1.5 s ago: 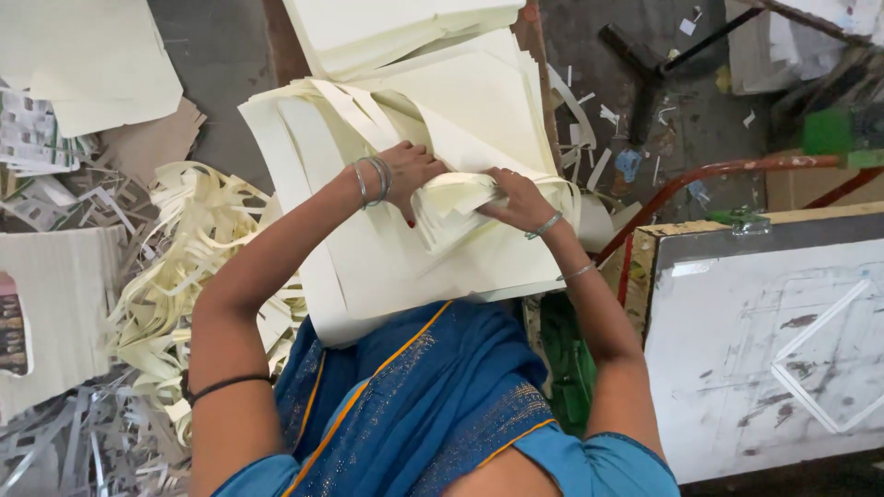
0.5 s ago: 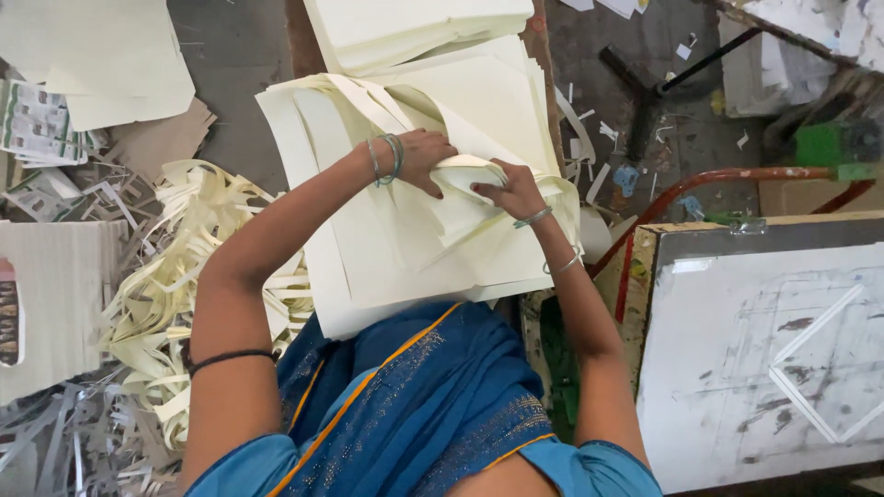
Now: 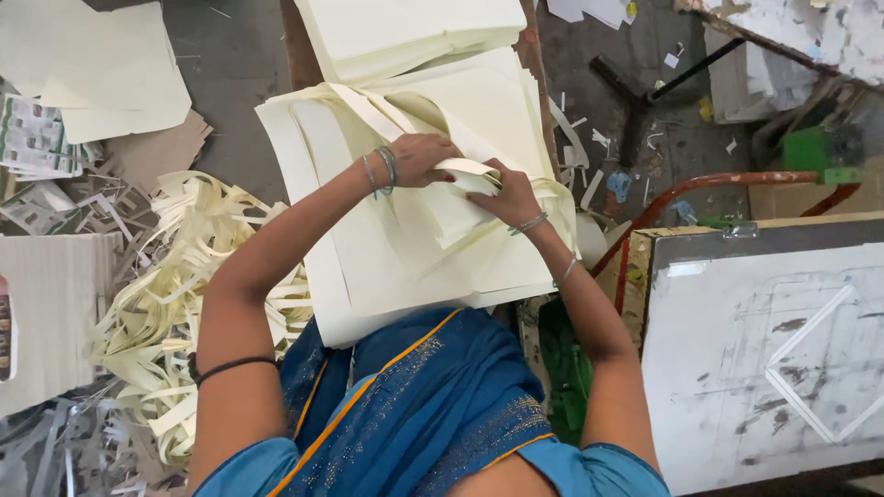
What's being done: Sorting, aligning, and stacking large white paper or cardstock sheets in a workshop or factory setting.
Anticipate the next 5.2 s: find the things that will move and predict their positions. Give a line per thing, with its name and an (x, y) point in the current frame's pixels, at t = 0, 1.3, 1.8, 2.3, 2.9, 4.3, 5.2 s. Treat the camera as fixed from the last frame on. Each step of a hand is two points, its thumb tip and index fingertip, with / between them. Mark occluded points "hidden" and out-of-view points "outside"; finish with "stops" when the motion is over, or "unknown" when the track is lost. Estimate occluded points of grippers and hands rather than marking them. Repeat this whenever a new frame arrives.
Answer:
bundle of cream paper trim strips: (453, 177) (462, 123) (455, 152) (442, 143) (435, 141) (435, 83) (438, 184)
left hand: (452, 185)/(453, 165) (459, 127)/(458, 119) (455, 172)/(447, 147) (453, 127)/(440, 135) (457, 133)/(449, 141) (480, 103)/(463, 98) (421, 198)/(444, 170)
right hand: (469, 200)/(478, 172) (499, 117)/(506, 103) (493, 112)/(500, 113) (476, 167)/(505, 112) (457, 151)/(453, 156) (441, 121)/(436, 137) (417, 212)/(417, 195)

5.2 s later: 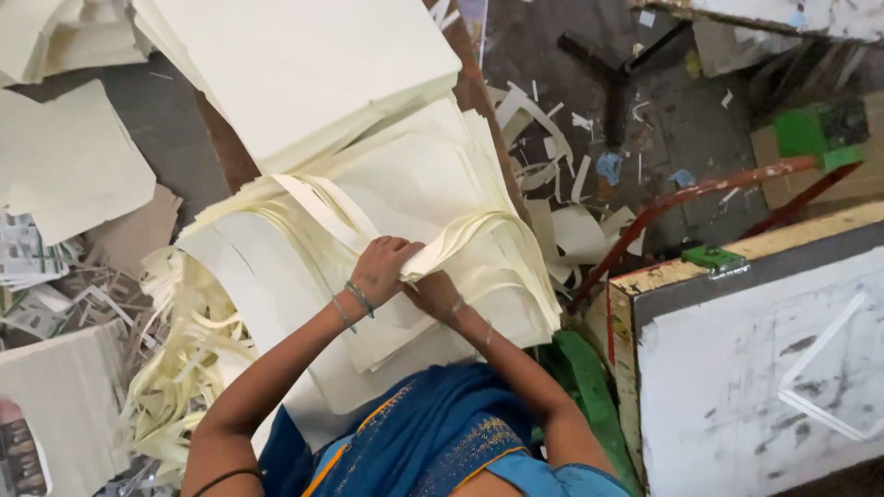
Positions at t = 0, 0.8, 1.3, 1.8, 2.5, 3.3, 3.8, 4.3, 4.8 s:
bundle of cream paper trim strips: (421, 255) (452, 247) (453, 246) (458, 249) (473, 244) (428, 322) (415, 336) (421, 349) (431, 354)
left hand: (406, 280)/(423, 249) (428, 268)/(432, 250) (417, 277)/(424, 256) (406, 273)/(410, 250) (417, 254)/(414, 237) (452, 410)/(439, 360) (483, 393)/(480, 348) (495, 401)/(500, 355) (493, 405)/(502, 361)
right hand: (407, 282)/(403, 266) (507, 240)/(514, 231) (506, 251)/(514, 235) (536, 264)/(544, 256) (567, 313)/(569, 295) (459, 394)/(464, 368) (542, 314)/(559, 290) (545, 300)/(550, 297) (536, 281)/(543, 278)

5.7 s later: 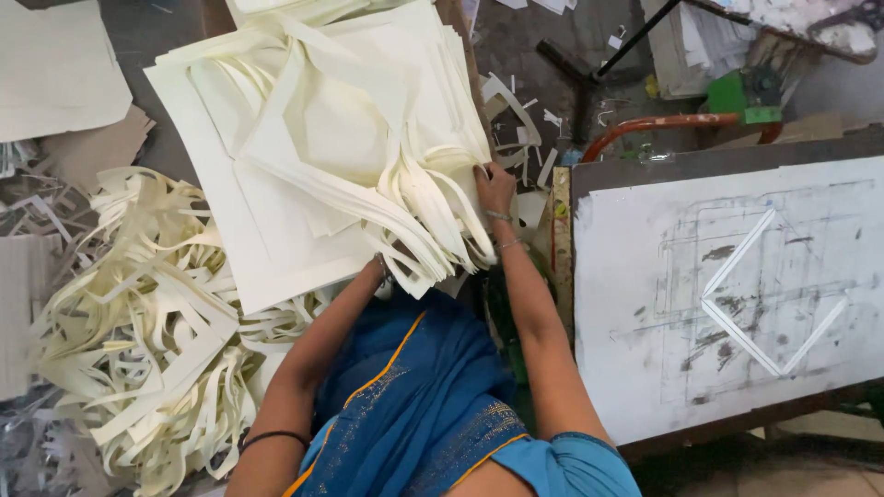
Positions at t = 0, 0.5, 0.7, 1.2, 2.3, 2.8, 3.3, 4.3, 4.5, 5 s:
bundle of cream paper trim strips: (380, 193) (378, 181) (368, 198) (367, 184) (376, 168) (383, 178) (389, 173) (380, 186) (384, 191) (383, 184)
batch of die-cut cream sheets: (338, 127) (338, 127) (338, 127) (338, 127) (338, 127) (338, 127) (338, 127) (338, 127) (325, 121) (333, 101)
left hand: (370, 216)/(374, 179) (389, 220)/(391, 187) (435, 240)/(434, 213) (417, 237)/(414, 217) (414, 214)/(418, 203) (394, 223)/(409, 206) (409, 250)/(412, 221) (436, 246)/(443, 218) (424, 241)/(427, 212) (395, 240)/(390, 212)
right hand: (474, 163)/(481, 165) (483, 216)/(485, 205) (443, 252)/(452, 231) (489, 219)/(487, 206) (432, 186)/(422, 185) (443, 170)/(419, 171) (456, 165)/(446, 154) (397, 219)/(385, 193) (392, 219)/(378, 195) (395, 210)/(385, 197)

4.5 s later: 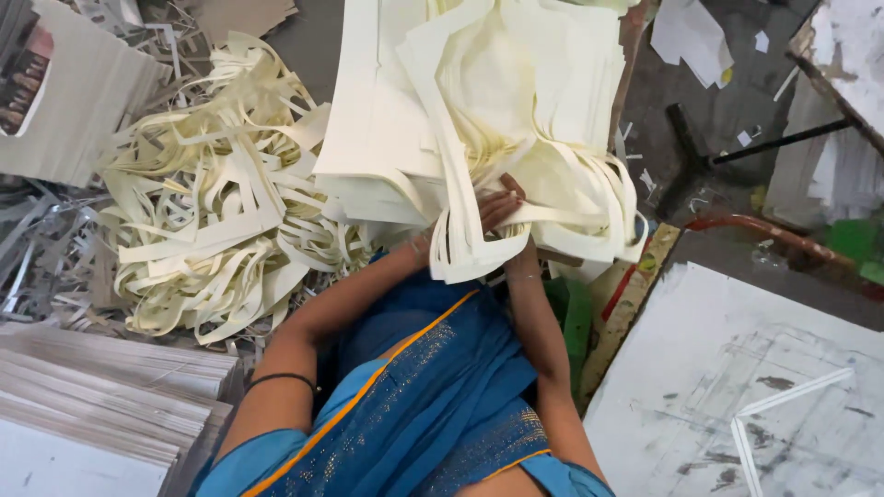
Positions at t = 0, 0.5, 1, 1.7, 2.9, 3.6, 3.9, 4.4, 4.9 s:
bundle of cream paper trim strips: (497, 173) (495, 163) (495, 147) (506, 137) (511, 143) (492, 129) (477, 127) (435, 145) (407, 104)
batch of die-cut cream sheets: (490, 83) (496, 69) (499, 61) (497, 66) (517, 76) (500, 58) (488, 55) (486, 77) (490, 61)
left hand: (505, 235)/(522, 211) (479, 221)/(489, 194) (465, 224)/(479, 205) (417, 237)/(425, 222) (426, 186)/(425, 190) (407, 164)/(406, 163) (408, 167)/(410, 173) (357, 170)/(360, 176) (308, 78)/(354, 73)
right hand: (497, 201)/(491, 173) (494, 194)/(489, 179) (490, 165)/(463, 171) (455, 180)/(462, 164) (468, 188)/(472, 165) (521, 310)/(514, 288) (506, 269)/(496, 250) (479, 189)/(463, 178) (466, 164)/(452, 158)

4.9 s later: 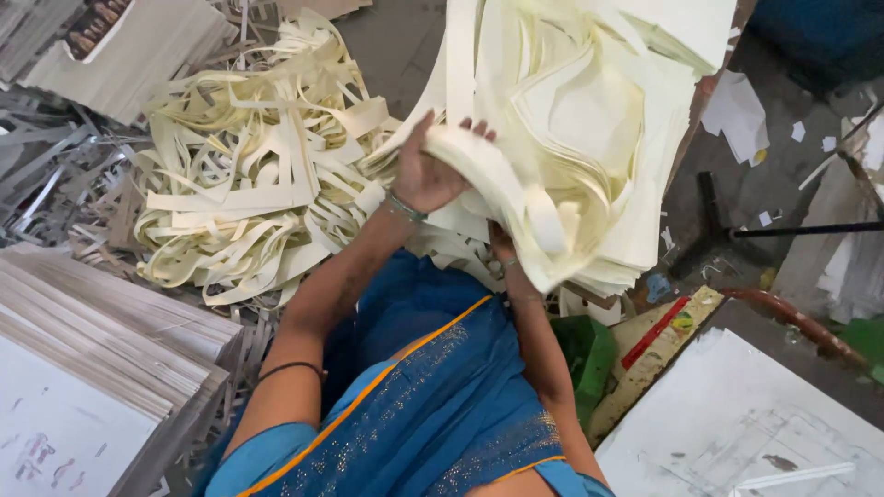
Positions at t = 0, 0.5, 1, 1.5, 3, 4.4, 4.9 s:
bundle of cream paper trim strips: (511, 159) (400, 126) (348, 105) (348, 105) hidden hidden hidden
batch of die-cut cream sheets: (580, 124) (586, 152) (565, 149) (597, 152) (561, 247) (543, 168) (522, 128)
wide cream paper offcut: hidden (432, 218) (425, 186) (315, 197) hidden hidden hidden
left hand: (419, 110)/(464, 115) (260, 143)/(279, 145) (445, 212)/(447, 207) (279, 193)/(284, 198) (500, 260)/(502, 249) (449, 166)/(444, 150) (435, 133)/(426, 116)
right hand: (526, 211)/(513, 201) (513, 212)/(499, 206) (513, 204)/(500, 202) (548, 207)/(537, 206) (637, 213)/(656, 200) (662, 204)/(665, 203) (660, 193)/(663, 192)

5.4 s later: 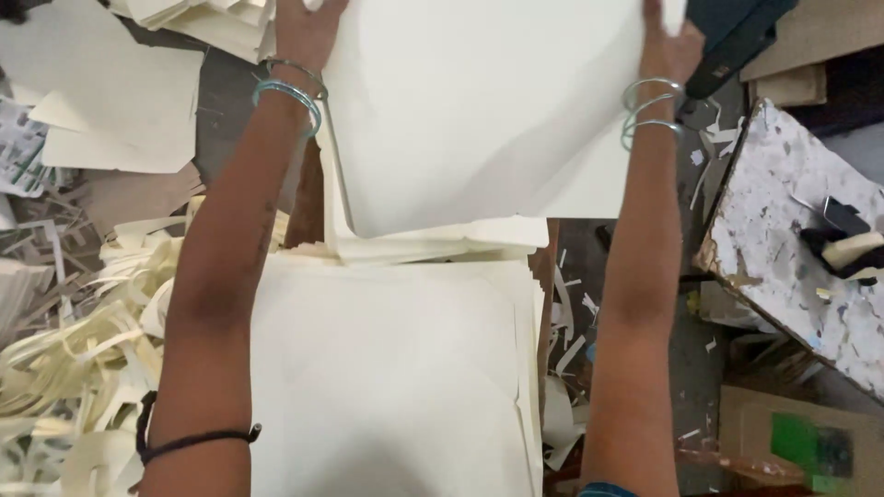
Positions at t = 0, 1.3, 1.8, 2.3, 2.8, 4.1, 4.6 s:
batch of die-cut cream sheets: (483, 97) (438, 114) (443, 112) (445, 112) (446, 113) (451, 121) (451, 121)
stack of untrimmed cream sheets: (394, 387) (394, 387) (394, 387) (394, 387) (394, 387) (384, 291) (381, 286)
small folded paper scrap: hidden (411, 196) (419, 208) (429, 200) (425, 210) hidden hidden
right hand: (652, 8)/(658, 28) (425, 197)/(416, 210) (441, 197)/(430, 200) (455, 198)/(449, 207) (457, 199)/(449, 201) (505, 245)/(517, 248) (497, 237)/(511, 233)

